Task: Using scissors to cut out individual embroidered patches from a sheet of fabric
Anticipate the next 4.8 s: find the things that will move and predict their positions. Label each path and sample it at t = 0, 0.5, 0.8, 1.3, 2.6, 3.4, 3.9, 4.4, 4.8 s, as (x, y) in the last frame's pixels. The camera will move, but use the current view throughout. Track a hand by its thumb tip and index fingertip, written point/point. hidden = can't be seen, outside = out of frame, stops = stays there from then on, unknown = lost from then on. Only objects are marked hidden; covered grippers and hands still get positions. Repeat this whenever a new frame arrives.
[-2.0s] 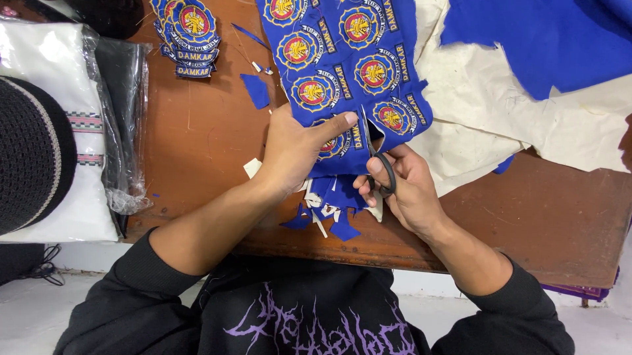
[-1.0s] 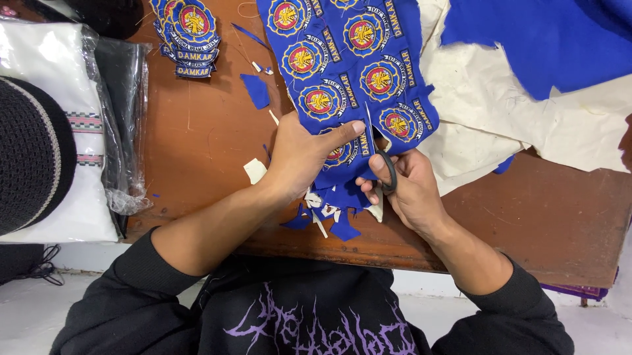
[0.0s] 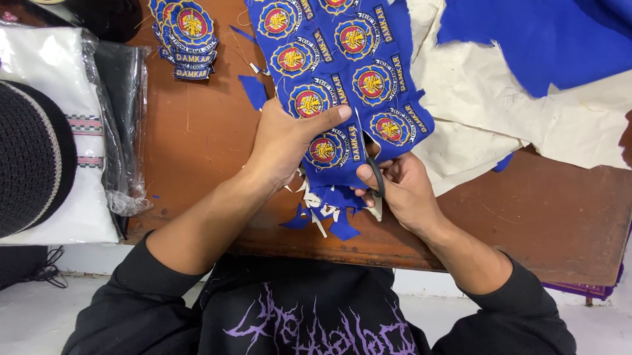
right hand: (358, 169)/(362, 157) (359, 164)/(359, 153) (357, 167)/(358, 154) (360, 161)/(361, 155) (360, 166)/(365, 163) (352, 170)/(365, 171) (351, 166)/(362, 167) (355, 164)/(364, 162) (357, 157)/(365, 150)

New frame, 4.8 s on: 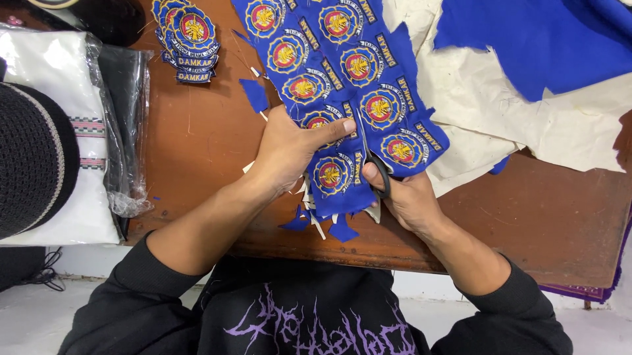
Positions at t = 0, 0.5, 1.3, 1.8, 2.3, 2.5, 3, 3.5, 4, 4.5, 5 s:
blue fabric sheet of embroidered patches: (341, 89) (341, 90) (342, 91) (339, 89) (341, 95) (340, 94) (344, 97) (341, 96) (340, 97) stops
left hand: (365, 116)/(350, 101) (365, 117)/(351, 103) (367, 121)/(352, 105) (351, 115)/(336, 81) (366, 114)/(349, 100) (362, 109)/(348, 96) (371, 117)/(355, 101) (367, 114)/(352, 97) (362, 104)/(342, 99) (365, 111)/(345, 101) (359, 94)/(345, 96)
right hand: (356, 159)/(364, 152) (356, 166)/(366, 138) (362, 163)/(371, 134) (364, 165)/(365, 133) (362, 160)/(365, 136) (359, 158)/(365, 140) (367, 143)/(369, 132) (365, 140)/(367, 130) (369, 140)/(369, 132) (356, 152)/(366, 138) (347, 158)/(358, 164)

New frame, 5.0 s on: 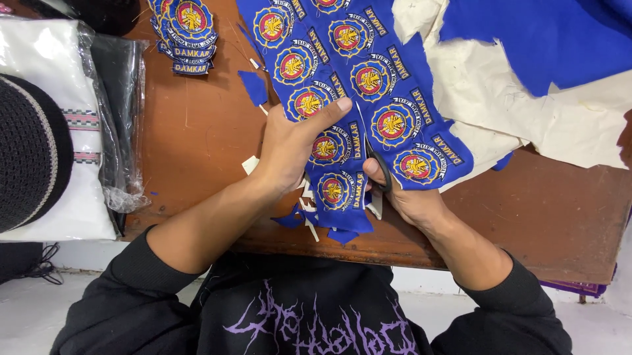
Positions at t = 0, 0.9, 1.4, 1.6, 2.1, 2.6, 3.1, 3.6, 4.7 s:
black-handled scissors: (372, 154) (372, 153) (372, 152) (371, 154) (368, 157) (372, 155) (373, 156) (373, 155) (486, 174)
blue fabric sheet of embroidered patches: (343, 96) (343, 98) (343, 99) (343, 98) (342, 99) (346, 106) (347, 104) (350, 108) (368, 117)
left hand: (362, 88)/(348, 89) (360, 97)/(344, 98) (358, 99)/(343, 104) (353, 86)/(338, 91) (352, 95)/(336, 91) (359, 105)/(340, 98) (361, 105)/(343, 100) (362, 108)/(347, 104) (360, 140)/(351, 93)
right hand: (349, 154)/(359, 160) (347, 148)/(364, 163) (376, 131)/(386, 137) (372, 142)/(380, 146) (364, 155)/(372, 156) (360, 162)/(367, 160) (358, 168)/(364, 163) (341, 183)/(349, 170) (506, 221)/(465, 141)

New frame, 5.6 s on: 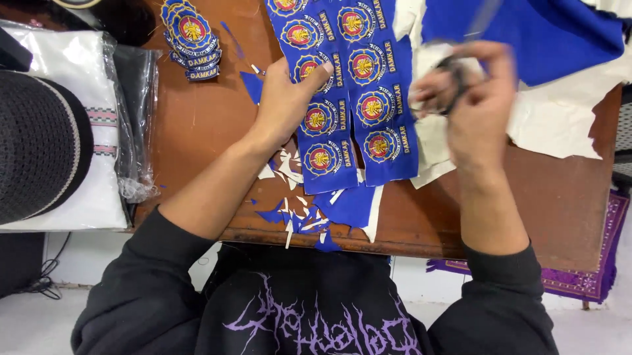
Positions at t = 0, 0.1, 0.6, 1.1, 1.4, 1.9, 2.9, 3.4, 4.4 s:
black-handled scissors: (459, 61) (388, 97) (360, 114) (362, 116) (357, 124) (355, 127) (349, 133) (351, 132) (356, 131)
blue fabric sheet of embroidered patches: (344, 74) (339, 69) (338, 74) (347, 80) (344, 77) (342, 82) (334, 97) (337, 101) (341, 106)
left hand: (328, 64)/(328, 58) (326, 67)/(325, 63) (327, 61)/(320, 59) (351, 80)/(338, 76) (353, 69)/(341, 69) (347, 76)/(334, 73) (336, 61)/(325, 66) (344, 72)/(324, 65) (344, 74)/(326, 66)
right hand: (442, 71)/(456, 56) (384, 94)/(381, 82) (352, 118)/(362, 121) (354, 121)/(368, 124) (350, 132)/(367, 131) (347, 133)/(370, 132) (340, 141)/(371, 135) (341, 141)/(369, 139) (348, 137)/(373, 136)

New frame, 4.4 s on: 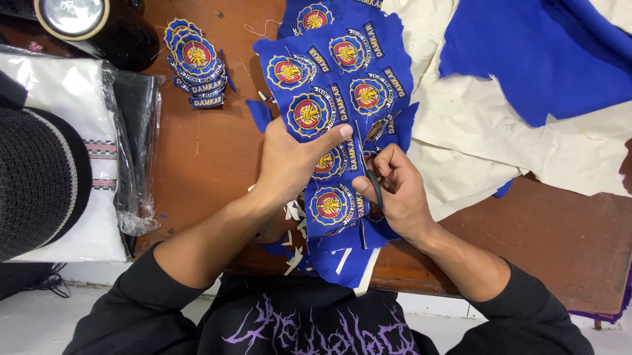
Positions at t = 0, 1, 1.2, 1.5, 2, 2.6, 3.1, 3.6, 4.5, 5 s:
blue fabric sheet of embroidered patches: (352, 150) (351, 151) (350, 152) (354, 154) (353, 156) (356, 159) (353, 156) (355, 159) stops
left hand: (356, 119)/(336, 104) (346, 112)/(339, 103) (350, 117)/(333, 108) (357, 126)/(340, 111) (353, 121)/(339, 108) (357, 129)/(343, 112) (336, 109)/(329, 92) (343, 121)/(330, 93) (339, 121)/(326, 89) (343, 131)/(333, 94)

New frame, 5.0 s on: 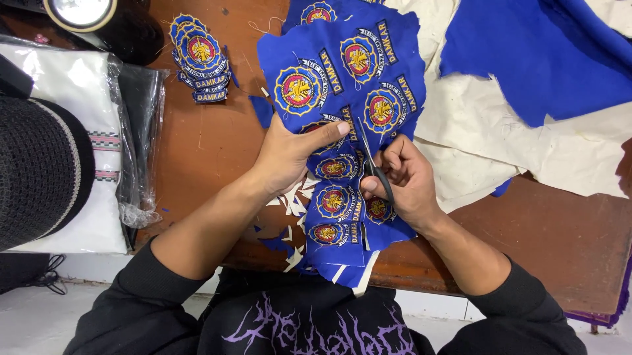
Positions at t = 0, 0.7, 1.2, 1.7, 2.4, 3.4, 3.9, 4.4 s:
left hand: (345, 127)/(336, 90) (349, 134)/(341, 97) (349, 134)/(341, 97) (352, 135)/(344, 99) (352, 125)/(338, 92) (342, 122)/(336, 93) (337, 122)/(335, 94) (344, 123)/(339, 91)

